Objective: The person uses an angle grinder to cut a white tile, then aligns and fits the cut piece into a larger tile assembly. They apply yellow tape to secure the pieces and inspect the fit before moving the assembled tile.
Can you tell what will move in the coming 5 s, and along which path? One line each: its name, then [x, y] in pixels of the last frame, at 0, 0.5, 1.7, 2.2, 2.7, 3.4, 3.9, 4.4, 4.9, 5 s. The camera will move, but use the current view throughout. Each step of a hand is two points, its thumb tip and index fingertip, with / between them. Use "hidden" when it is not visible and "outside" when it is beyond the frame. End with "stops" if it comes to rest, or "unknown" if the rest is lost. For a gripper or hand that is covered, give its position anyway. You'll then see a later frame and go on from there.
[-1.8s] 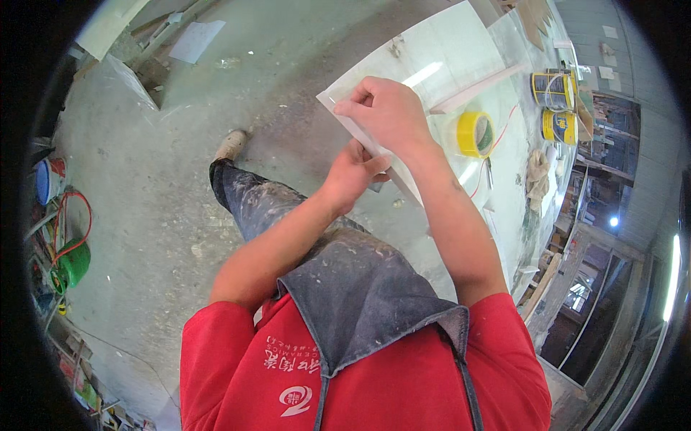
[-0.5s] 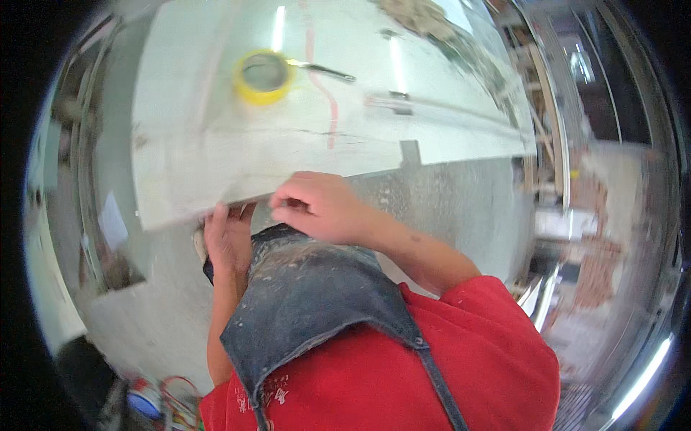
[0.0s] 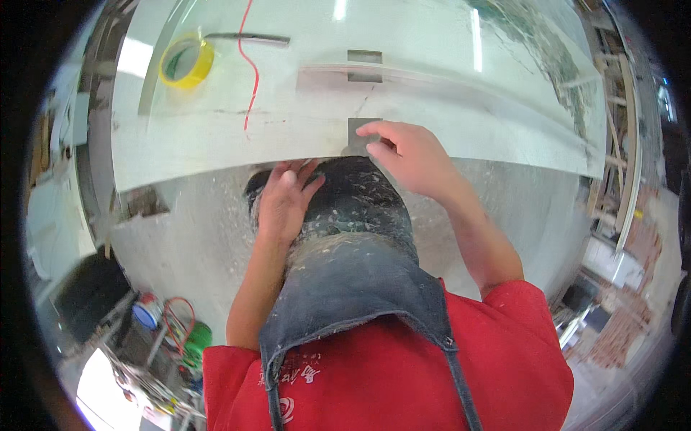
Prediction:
shorter white tile edge strip: [232, 165] [230, 166] [246, 175] [252, 176] [257, 181] [259, 183] [261, 182] [259, 179] [265, 176] [264, 173]
left hand: [285, 172]/[295, 152] [340, 157]/[336, 136] [339, 159]/[335, 140] [340, 160]/[334, 139] [340, 159]/[336, 141] [339, 159]/[334, 141] [340, 157]/[333, 139] [335, 150]/[324, 140] [345, 132]/[329, 139] [355, 128]/[339, 136]
right hand: [375, 145]/[364, 130] [367, 132]/[351, 113] [353, 129]/[338, 118] [340, 114]/[338, 107] [337, 127]/[344, 118] [346, 145]/[332, 135] [347, 136]/[328, 129] [341, 125]/[327, 117] [340, 108]/[330, 99] [346, 110]/[332, 92]

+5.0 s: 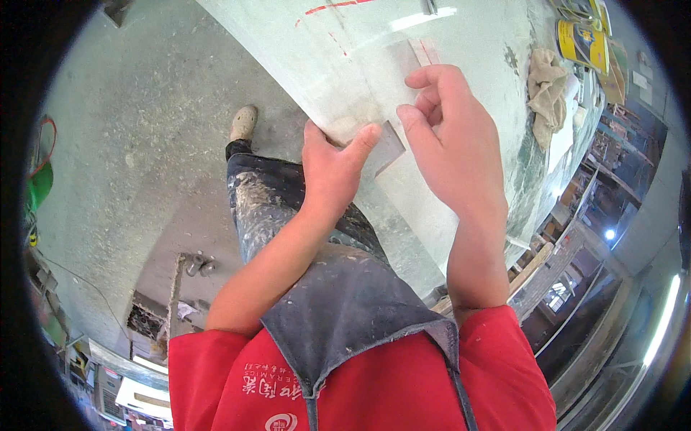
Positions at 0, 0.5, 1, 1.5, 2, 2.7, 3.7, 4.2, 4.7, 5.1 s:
long white tile strip: [426, 53] [426, 53] [426, 53] [426, 53] [448, 199] [457, 264] [460, 222] [466, 211] [465, 207] [427, 182]
shorter white tile edge strip: [268, 69] [210, 2] stops
left hand: [373, 126]/[339, 112] [324, 136]/[277, 84] [373, 161]/[386, 95] [307, 80]/[326, 16] [365, 10]/[376, 4] [261, 35]/[277, 20] [415, 138]/[429, 104] [436, 125]/[447, 110] [440, 118]/[446, 105] outside
right hand: [408, 112]/[416, 86] [441, 184]/[453, 165] [443, 225]/[454, 208] [447, 249]/[455, 237] [471, 258]/[464, 246] [474, 274]/[468, 269] [475, 254]/[469, 248] [481, 255]/[470, 254] [479, 251]/[467, 252] [470, 262]/[455, 262]

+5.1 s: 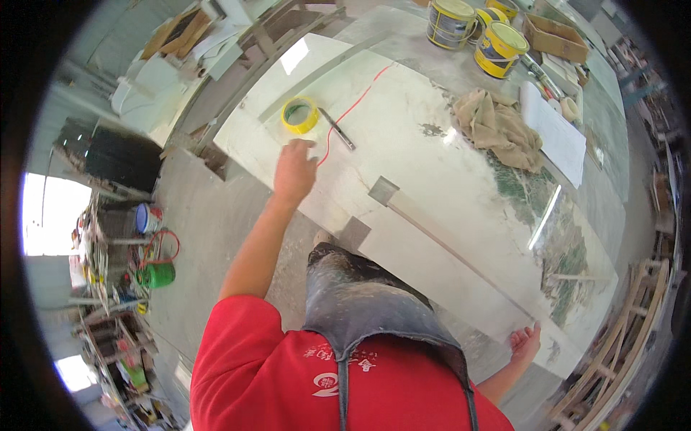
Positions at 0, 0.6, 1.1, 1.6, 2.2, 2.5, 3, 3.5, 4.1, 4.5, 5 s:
yellow tape roll: [300, 114] [313, 157] [248, 166] [307, 232] [371, 269] [368, 265] [369, 265] hidden hidden hidden hidden
left hand: [317, 161]/[314, 146] [303, 184]/[310, 168] [226, 180]/[242, 174] [213, 169]/[216, 172] [220, 146]/[221, 152] [220, 146]/[221, 151] [222, 147]/[221, 152] [217, 142]/[218, 148] [217, 144]/[217, 148] [224, 146]/[203, 142] [243, 182]/[243, 153]
right hand: [540, 321]/[526, 327] [330, 221]/[350, 201] [256, 200]/[260, 186] [311, 246]/[329, 246] [379, 258]/[396, 275] [378, 253]/[395, 272] [377, 252]/[395, 271] [371, 250]/[384, 267] [374, 251]/[383, 257] [376, 252]/[385, 258] [375, 253]/[391, 262]

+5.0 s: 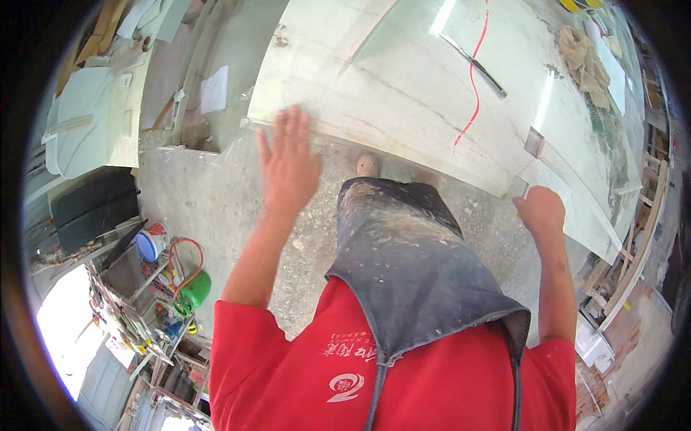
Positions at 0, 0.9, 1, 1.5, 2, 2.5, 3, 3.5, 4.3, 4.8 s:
yellow tape roll: hidden [520, 200] [517, 205] [529, 211] [533, 214] [550, 223] [537, 219] [533, 217] [537, 219] [555, 184]
metal utility knife: [475, 66] [475, 66] [475, 66] [475, 66] [475, 66] [475, 68] [509, 269] [504, 218] [509, 212] [489, 256]
left hand: [315, 155]/[302, 113] [466, 204]/[475, 172] [480, 206]/[489, 177] [485, 212]/[502, 182] [517, 214]/[523, 202] [520, 220]/[525, 213] [524, 208]/[521, 201] [522, 206]/[517, 199] [525, 208]/[518, 202] [543, 169]/[543, 162]
right hand: [518, 201]/[531, 206] [517, 201]/[529, 207] [515, 200]/[527, 206] [529, 215]/[533, 198] [555, 192]/[557, 178] [476, 89]/[482, 83] [497, 287]/[500, 274] [489, 235]/[491, 232] [491, 226]/[492, 224] [474, 266]/[475, 256]

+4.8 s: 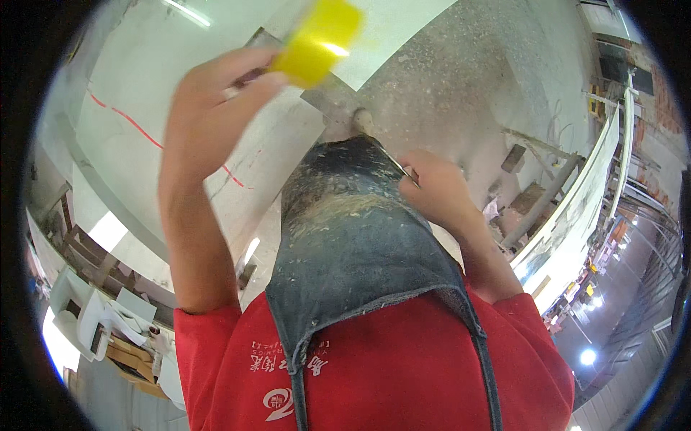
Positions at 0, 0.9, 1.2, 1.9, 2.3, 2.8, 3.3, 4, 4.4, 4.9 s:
yellow tape roll: [318, 41] [161, 109] stops
metal utility knife: [399, 167] [422, 101] [386, 39] [384, 65] stops
shorter white tile edge strip: [259, 212] [259, 212] [259, 212] [248, 205] [241, 222] [235, 230] [231, 234] [241, 206] [269, 172] [273, 168]
left hand: [274, 82]/[277, 60] [349, 146]/[310, 106] [297, 182]/[248, 173] [233, 275]/[223, 248] [229, 271]/[214, 254] [231, 274]/[208, 249] [230, 268]/[209, 245] [237, 261]/[215, 236] [271, 212]/[252, 172] [268, 218]/[246, 188]
right hand: [408, 178]/[402, 164] [430, 114]/[420, 100] [414, 53]/[402, 44] [304, 78]/[294, 67] [227, 255]/[220, 245] [221, 277]/[214, 264] [213, 300]/[204, 287] [243, 236]/[236, 216] [241, 258]/[231, 232] [312, 153]/[304, 120]

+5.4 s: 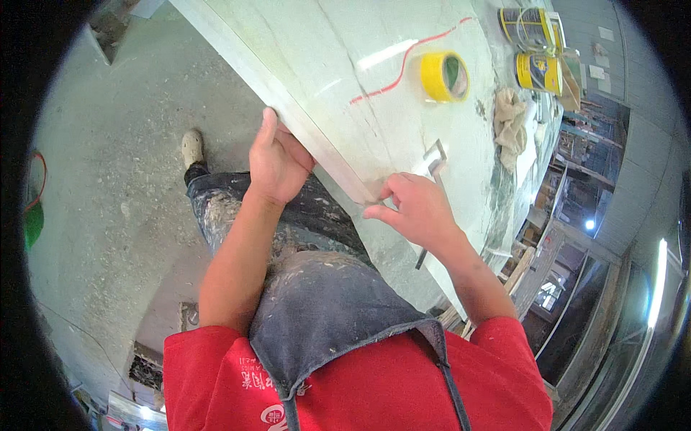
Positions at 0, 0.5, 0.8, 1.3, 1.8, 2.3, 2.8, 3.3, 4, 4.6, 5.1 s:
metal utility knife: [422, 256] [422, 256] [422, 256] [422, 256] [420, 237] [419, 226] [205, 76] [162, 2] [160, 5] outside [216, 12]
shorter white tile edge strip: [286, 108] [291, 77] [284, 66] [260, 76] stops
left hand: [263, 105]/[311, 95] [192, 87]/[234, 78] [141, 95]/[176, 81] [128, 67]/[159, 65] [124, 39]/[134, 40] unknown
right hand: [370, 211]/[393, 200] [249, 47]/[276, 38] outside [207, 80]/[236, 79] [437, 196]/[450, 181] [418, 246]/[423, 242] [157, 101]/[180, 90] [135, 4]/[153, 6] [135, 7]/[140, 13] [130, 5]/[144, 8] [166, 26]/[189, 31]

